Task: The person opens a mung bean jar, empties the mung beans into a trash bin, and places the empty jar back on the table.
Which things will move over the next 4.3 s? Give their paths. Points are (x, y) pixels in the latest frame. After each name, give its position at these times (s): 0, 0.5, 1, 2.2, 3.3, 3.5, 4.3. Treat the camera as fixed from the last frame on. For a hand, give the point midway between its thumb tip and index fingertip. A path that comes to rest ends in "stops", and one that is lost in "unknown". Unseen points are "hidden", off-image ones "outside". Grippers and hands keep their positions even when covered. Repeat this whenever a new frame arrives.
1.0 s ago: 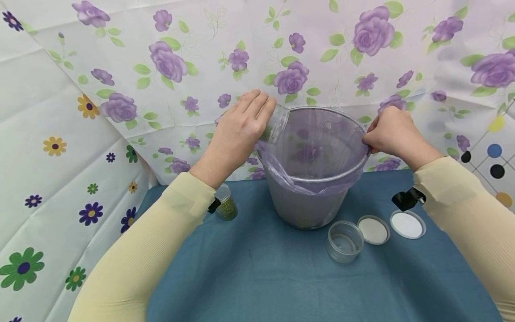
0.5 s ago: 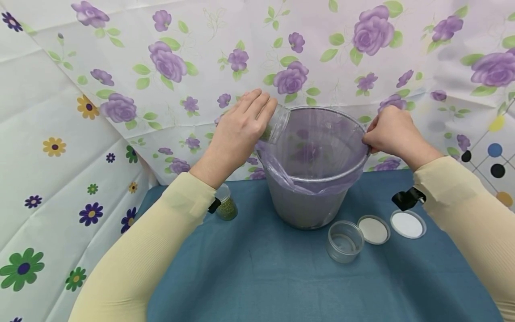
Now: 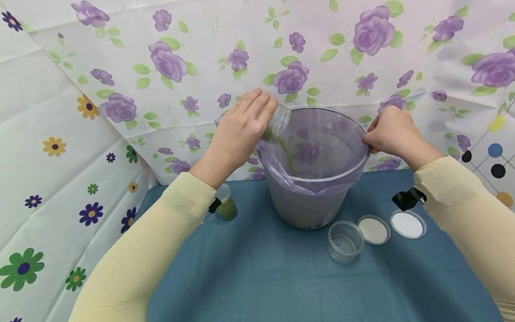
wide clear plastic jar: (270, 120) (271, 120) hidden (277, 122) (282, 124) stops

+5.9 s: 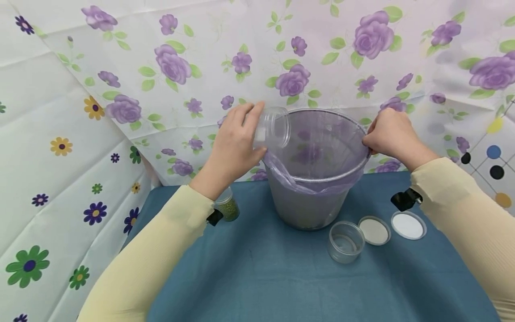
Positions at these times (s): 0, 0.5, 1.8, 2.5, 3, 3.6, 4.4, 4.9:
wide clear plastic jar: (270, 128) (242, 139) (279, 234) (304, 243) stops
left hand: (261, 126) (242, 140) (277, 232) (302, 241) (303, 241) (301, 241) (248, 216) (240, 223)
right hand: (364, 145) (362, 145) (360, 143) (358, 141) (357, 142) (364, 140) (366, 193) (367, 216)

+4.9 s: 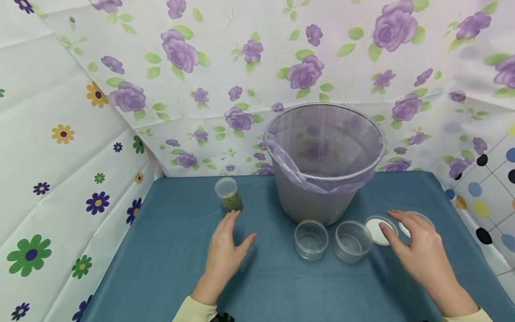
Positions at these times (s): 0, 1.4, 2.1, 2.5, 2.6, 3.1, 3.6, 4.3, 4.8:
narrow clear mung bean jar: (229, 196) (229, 196) (236, 209) (248, 217) (252, 218) (274, 224) (288, 232) (293, 237) (293, 238)
translucent plastic jar lid: (226, 187) (226, 188) (234, 202) (249, 210) (256, 211) (284, 219) (301, 230) (311, 235) (311, 237)
left hand: (245, 220) (228, 194) (241, 210) (252, 217) (255, 216) (275, 221) (285, 227) (292, 231) (291, 234)
right hand: (377, 217) (380, 230) (376, 231) (366, 228) (361, 227) (330, 226) (306, 228) (301, 232) (303, 235)

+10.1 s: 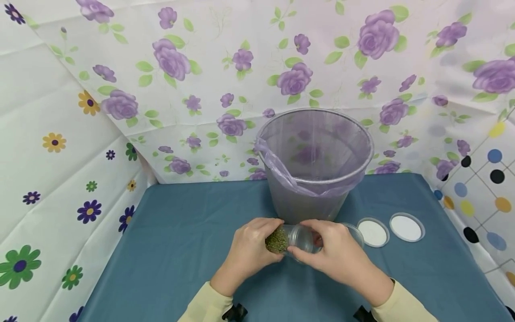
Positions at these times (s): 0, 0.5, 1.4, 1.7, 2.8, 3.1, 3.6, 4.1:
narrow clear mung bean jar: (284, 239) (283, 240) (281, 239) (280, 239) (270, 234) (264, 232) (258, 230) (257, 230)
translucent plastic jar lid: (302, 238) (300, 241) (298, 239) (298, 241) (331, 227) (359, 218) (396, 229) (402, 247)
left hand: (280, 235) (280, 235) (278, 235) (277, 236) (269, 232) (263, 230) (256, 228) (255, 229)
right hand: (290, 236) (287, 240) (287, 237) (289, 238) (322, 224) (349, 216) (383, 228) (392, 243)

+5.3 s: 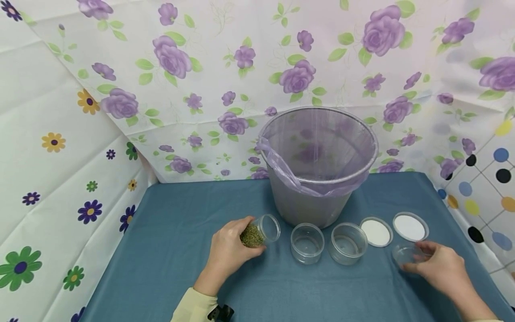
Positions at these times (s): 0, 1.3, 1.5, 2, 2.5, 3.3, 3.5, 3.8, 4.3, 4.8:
narrow clear mung bean jar: (260, 232) (246, 214) (242, 207) (228, 185) (226, 165) (245, 132) (252, 133) (257, 131) (263, 128) (265, 128)
left hand: (258, 231) (248, 215) (244, 209) (230, 189) (228, 168) (241, 137) (247, 136) (250, 133) (253, 129) (255, 126)
right hand: (400, 252) (400, 185) (393, 159) (374, 132) (364, 143) (369, 145) stops

